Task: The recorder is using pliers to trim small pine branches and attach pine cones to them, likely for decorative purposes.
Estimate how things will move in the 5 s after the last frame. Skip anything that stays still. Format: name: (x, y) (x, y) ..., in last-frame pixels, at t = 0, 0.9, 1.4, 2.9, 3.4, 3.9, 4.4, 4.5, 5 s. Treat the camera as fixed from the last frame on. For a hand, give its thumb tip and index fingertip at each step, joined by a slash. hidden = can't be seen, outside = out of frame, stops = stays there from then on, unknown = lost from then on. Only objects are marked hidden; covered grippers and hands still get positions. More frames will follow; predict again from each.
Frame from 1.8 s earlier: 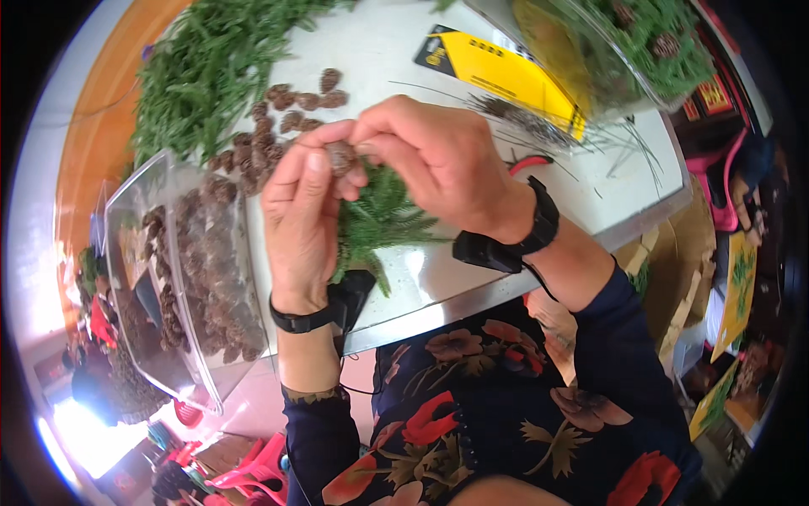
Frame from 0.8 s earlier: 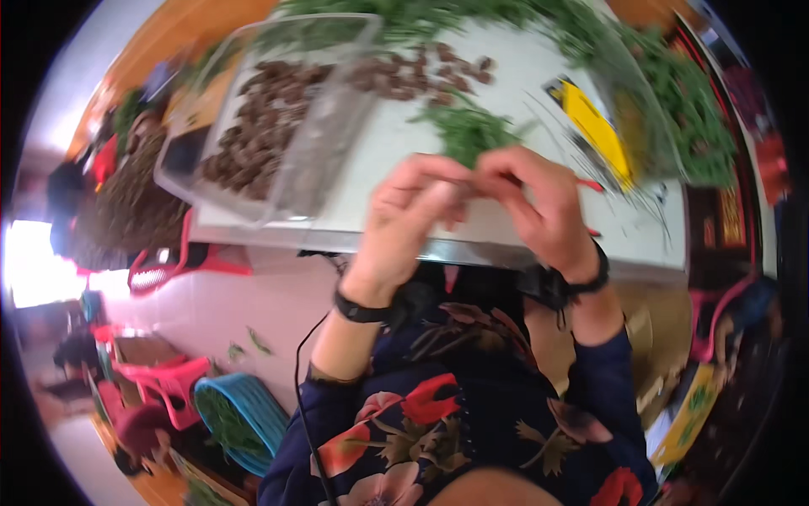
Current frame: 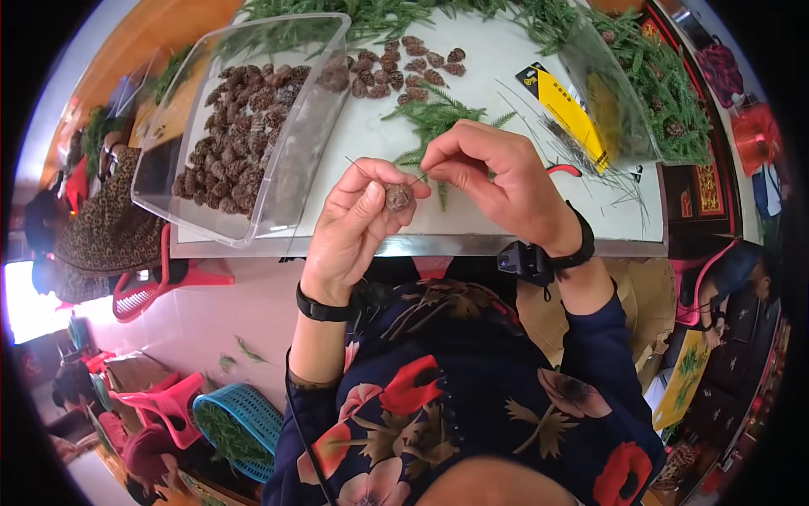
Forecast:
small brown pine cone with thin wire: (398, 197) (429, 189) hidden hidden (460, 204) (463, 208) (465, 212) (466, 212) (456, 205)
left hand: (373, 185)/(395, 176) (407, 181)/(417, 177) (457, 198)/(448, 170) (445, 182)/(452, 194) (462, 185)/(471, 202) (460, 191)/(466, 203) (461, 201)/(474, 207) (462, 202)/(473, 204) (464, 202)/(456, 170)
right hand: (442, 170)/(436, 162) (454, 151)/(448, 157) (488, 162)/(489, 173) (463, 176)/(466, 180) (482, 178)/(484, 182) (487, 194)/(480, 186) (486, 200)/(475, 195) (488, 201)/(478, 196) (485, 193)/(484, 183)

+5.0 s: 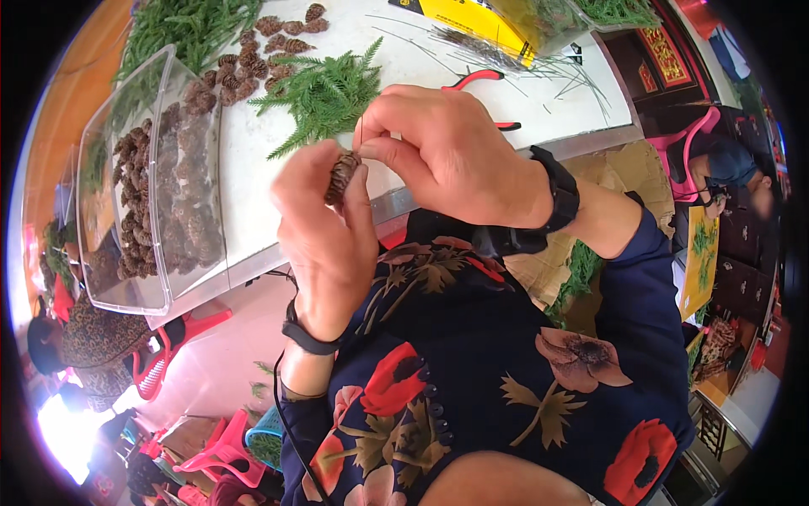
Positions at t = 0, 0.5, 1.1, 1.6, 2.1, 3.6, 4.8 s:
small brown pine cone with thin wire: (341, 177) (344, 179) (368, 192) (360, 177) (374, 192) (471, 123) (430, 123)
left hand: (352, 168)/(321, 138) (352, 177)/(311, 135) (369, 187)/(352, 147) (372, 174)/(324, 137) (390, 186)/(344, 146) (247, 74)/(232, 54) (243, 77)/(250, 62)
right hand: (374, 147)/(365, 137) (386, 139)/(363, 133) (397, 180)/(382, 172) (384, 156)/(379, 143) (393, 169)/(380, 170) (488, 116)/(488, 118) (450, 109)/(448, 111)

